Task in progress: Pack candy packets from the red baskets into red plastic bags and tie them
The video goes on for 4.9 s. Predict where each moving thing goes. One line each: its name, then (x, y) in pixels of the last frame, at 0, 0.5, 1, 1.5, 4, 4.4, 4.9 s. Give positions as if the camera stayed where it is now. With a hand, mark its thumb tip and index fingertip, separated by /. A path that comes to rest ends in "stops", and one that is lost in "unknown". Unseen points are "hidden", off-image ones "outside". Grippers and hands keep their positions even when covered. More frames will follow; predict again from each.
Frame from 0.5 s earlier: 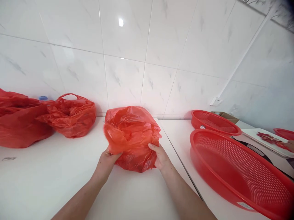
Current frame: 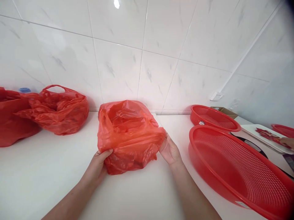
red plastic bag with candy packets: (130, 145) (132, 159) (132, 162) (132, 161) (128, 160) (132, 162) (128, 153)
left hand: (115, 149)/(115, 141) (117, 154)/(124, 146) (116, 151)/(119, 149) (114, 150)/(116, 148) (118, 150)/(121, 152) (117, 152)/(123, 147) (110, 147)/(114, 144)
right hand: (167, 136)/(162, 130) (151, 152)/(141, 141) (160, 144)/(145, 144) unknown

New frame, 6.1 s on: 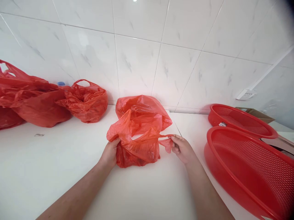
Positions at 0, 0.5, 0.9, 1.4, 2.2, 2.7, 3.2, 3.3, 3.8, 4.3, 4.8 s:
red plastic bag with candy packets: (137, 147) (138, 147) (141, 147) (145, 160) (139, 169) (142, 173) (142, 174) (141, 173) (138, 178) (145, 176) (148, 168)
left hand: (123, 138)/(124, 135) (124, 137)/(126, 135) (127, 138)/(131, 136) unknown
right hand: (171, 137)/(169, 139) (177, 135)/(176, 132) (161, 146)/(153, 135) (164, 139)/(165, 146) (144, 157)/(143, 156) (147, 146)/(144, 152) (153, 142)/(148, 158) (160, 140)/(149, 160) (149, 151)/(140, 149) (150, 152)/(147, 145) (162, 143)/(158, 139)

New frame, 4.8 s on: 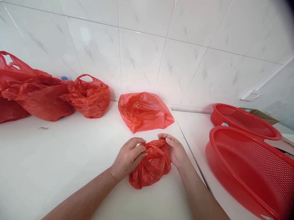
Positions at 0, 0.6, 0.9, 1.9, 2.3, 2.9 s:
red plastic bag with candy packets: (151, 164) (161, 152) (161, 152) (140, 158) (103, 156) (36, 151)
left hand: (144, 153)/(147, 153) (147, 159)/(143, 165) (147, 159)/(142, 167) (132, 157)/(134, 159) unknown
right hand: (165, 140)/(160, 136) (181, 136)/(180, 133) (181, 137)/(179, 133) (155, 144)/(153, 146) stops

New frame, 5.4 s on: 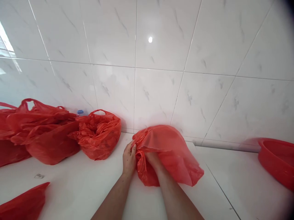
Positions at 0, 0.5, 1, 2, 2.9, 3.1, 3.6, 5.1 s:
empty red plastic bag: hidden hidden (171, 169) (172, 199) (164, 182) (166, 181) (175, 194) (187, 217)
large red plastic bag holding spare bags: (169, 154) (174, 154) (154, 145) (156, 151) stops
left hand: (135, 144)/(137, 139) (143, 147)/(142, 145) (131, 143)/(129, 141) outside/(166, 191) (161, 211)/(157, 215) (159, 214)/(154, 213) (160, 213)/(157, 219) outside

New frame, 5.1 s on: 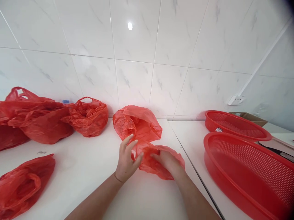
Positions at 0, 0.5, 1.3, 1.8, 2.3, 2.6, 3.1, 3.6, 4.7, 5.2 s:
empty red plastic bag: (158, 161) (153, 165) (144, 174) (147, 169) stops

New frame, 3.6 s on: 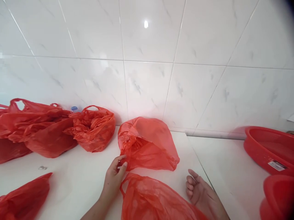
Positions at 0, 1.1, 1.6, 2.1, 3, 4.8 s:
smaller red plastic basket: (271, 150) (271, 150) (271, 150) (236, 161) outside outside
left hand: (127, 162)/(126, 157) (129, 163)/(129, 163) (127, 167)/(127, 165) (131, 174)/(130, 168) (131, 177)/(131, 164) (123, 171)/(121, 161)
right hand: (197, 177)/(191, 172) (194, 179)/(186, 174) (196, 187)/(190, 183) (226, 188)/(223, 169) outside outside

